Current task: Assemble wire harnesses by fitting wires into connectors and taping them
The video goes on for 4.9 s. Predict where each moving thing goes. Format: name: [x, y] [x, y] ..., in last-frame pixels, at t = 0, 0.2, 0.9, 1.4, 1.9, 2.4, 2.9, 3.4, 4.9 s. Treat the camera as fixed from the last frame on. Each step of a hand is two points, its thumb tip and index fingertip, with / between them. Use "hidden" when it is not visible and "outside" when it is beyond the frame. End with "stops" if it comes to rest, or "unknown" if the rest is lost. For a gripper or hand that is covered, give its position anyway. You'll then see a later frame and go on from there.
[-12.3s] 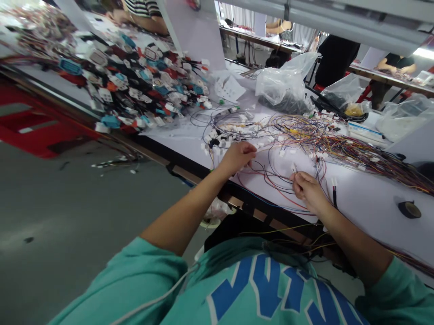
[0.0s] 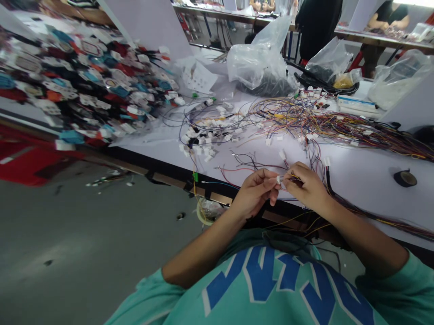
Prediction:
small white connector: [279, 180] [280, 181] [273, 180] [275, 181] [275, 184] [274, 183] [276, 186] [276, 185] [270, 181]
left hand: [280, 181]/[275, 180] [281, 181]/[277, 181] [275, 182]/[276, 184] [277, 177]/[275, 181] [276, 179]/[274, 181] [276, 178]/[275, 181] [281, 183]/[275, 186] [279, 182]/[273, 186] [273, 174]/[269, 180]
right hand: [286, 180]/[287, 185] [285, 182]/[286, 188] [283, 179]/[278, 182] [278, 182]/[280, 181] [286, 182]/[286, 184] [290, 189]/[289, 191] [287, 191]/[287, 192] [285, 192]/[285, 192] [286, 185]/[287, 187]

